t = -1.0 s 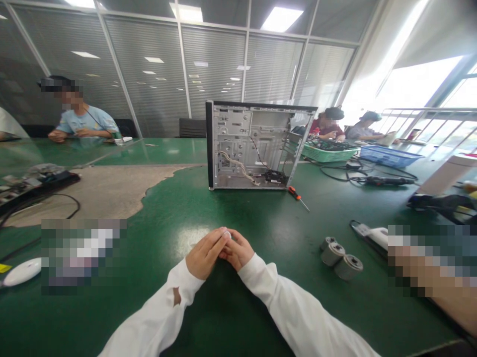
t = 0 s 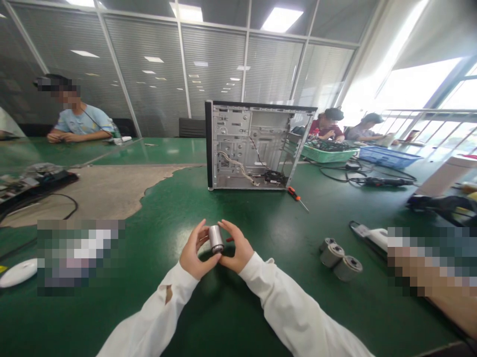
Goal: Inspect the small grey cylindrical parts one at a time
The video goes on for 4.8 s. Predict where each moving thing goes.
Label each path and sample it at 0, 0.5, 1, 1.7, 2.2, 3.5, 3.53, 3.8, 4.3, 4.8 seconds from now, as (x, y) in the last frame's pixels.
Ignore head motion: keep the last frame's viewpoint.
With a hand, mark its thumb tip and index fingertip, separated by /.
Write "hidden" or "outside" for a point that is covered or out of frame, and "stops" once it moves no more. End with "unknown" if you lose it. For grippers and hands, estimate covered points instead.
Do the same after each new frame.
grey metal cylinder: (215, 239) (213, 236) (215, 241) (217, 243) (215, 245) (204, 239) (204, 239) (204, 239) (204, 239) (219, 254)
left hand: (217, 254)/(205, 222) (211, 250)/(218, 239) (218, 254)/(211, 232) (213, 240)/(213, 240) (219, 256)/(216, 240) (205, 246)/(202, 228) (205, 247)/(202, 227) (199, 248)/(201, 228) (199, 249)/(202, 228) (212, 257)/(213, 233)
right hand: (219, 259)/(222, 223) (226, 255)/(221, 227) (225, 254)/(220, 229) (217, 256)/(213, 237) (225, 256)/(216, 236) (243, 227)/(244, 223) (245, 225)/(245, 221) (247, 225)/(246, 220) (243, 229)/(242, 223) (216, 265)/(213, 240)

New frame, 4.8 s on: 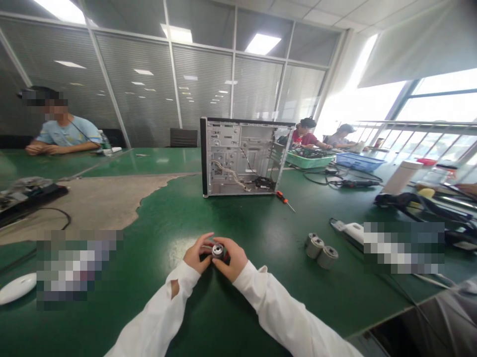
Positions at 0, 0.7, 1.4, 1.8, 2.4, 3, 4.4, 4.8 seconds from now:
grey metal cylinder: (219, 254) (358, 284) stops
grey metal cylinder: (327, 257) (327, 257) (327, 257) (327, 257) (327, 257) (327, 257) (318, 255) (228, 255)
right hand: (217, 262)/(214, 240) (355, 286)/(367, 272) (237, 246)/(228, 247) (330, 270)/(321, 262) (372, 276)/(362, 272) (350, 267)/(344, 253) (315, 260)/(306, 242) (228, 253)/(216, 238)

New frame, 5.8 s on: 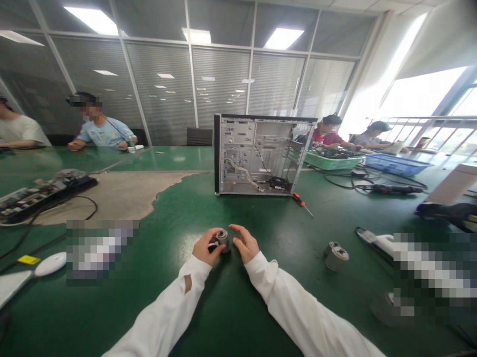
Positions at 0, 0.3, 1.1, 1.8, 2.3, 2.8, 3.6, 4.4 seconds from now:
grey metal cylinder: (222, 241) (221, 239) (212, 240) (207, 235) (210, 233) (221, 238) (211, 235) (220, 242)
left hand: (224, 246)/(222, 231) (220, 240)/(215, 229) (208, 236)/(217, 236) (206, 232)/(199, 231) (215, 238)/(207, 226) (222, 246)/(222, 234) (208, 232)/(207, 229) (222, 250)/(219, 234)
right hand: (235, 240)/(230, 227) (227, 252)/(224, 231) (225, 255)/(226, 229) (225, 255)/(225, 231) (225, 250)/(227, 231) (235, 238)/(228, 231) (235, 233)/(230, 234) (229, 242)/(230, 232)

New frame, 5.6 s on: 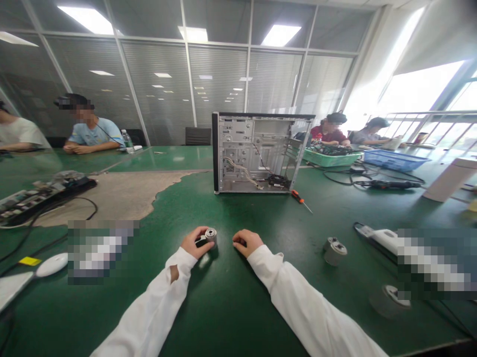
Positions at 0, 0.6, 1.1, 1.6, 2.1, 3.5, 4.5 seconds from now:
grey metal cylinder: (211, 237) (211, 238) (211, 238) (217, 246) (282, 263) (355, 277) (355, 277)
left hand: (213, 244)/(211, 231) (205, 248)/(212, 229) (203, 248)/(212, 229) (211, 252)/(217, 231) (215, 245)/(216, 228) stops
right hand: (235, 244)/(233, 241) (243, 228)/(242, 225) (242, 227)/(241, 225) (224, 256)/(220, 234) (281, 268)/(277, 243) (340, 264)/(337, 258) (382, 292)/(380, 272)

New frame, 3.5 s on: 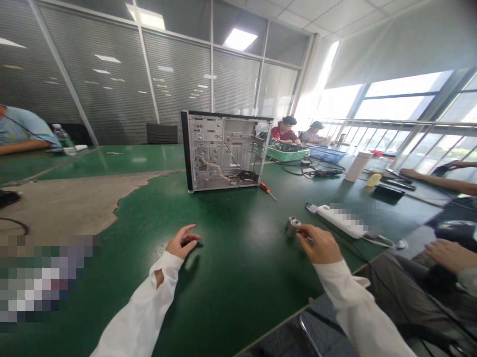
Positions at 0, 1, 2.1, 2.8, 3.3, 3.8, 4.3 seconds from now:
grey metal cylinder: hidden (329, 250) (201, 237) (199, 234) (197, 233) (198, 235) (202, 237)
right hand: (297, 236)/(295, 232) (324, 249)/(321, 236) (214, 240)/(211, 217) (216, 234)/(213, 220) (212, 244)/(206, 225) (206, 246)/(205, 221) (203, 246)/(204, 225)

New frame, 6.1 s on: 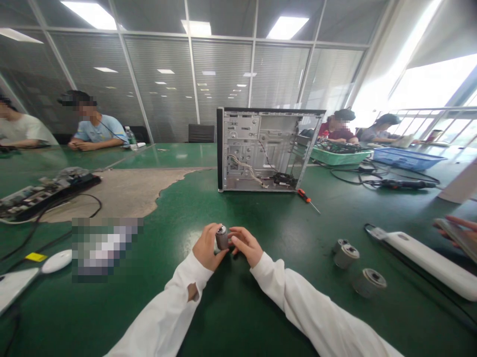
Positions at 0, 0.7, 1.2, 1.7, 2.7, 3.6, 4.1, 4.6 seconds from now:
grey metal cylinder: (223, 238) (230, 240) (221, 236) (216, 233) (231, 241) (233, 238) (229, 244) (226, 243)
left hand: (228, 250)/(222, 229) (227, 249)/(232, 235) (224, 239)/(215, 230) (207, 226)/(225, 237) (229, 250)/(233, 241) (232, 254)/(225, 228) (229, 247)/(228, 235) (225, 243)/(223, 235)
right hand: (233, 239)/(230, 231) (234, 238)/(230, 232) (240, 229)/(233, 229) (238, 230)/(233, 230) (229, 253)/(228, 233) (230, 253)/(237, 222) (227, 253)/(228, 235) (224, 252)/(225, 226)

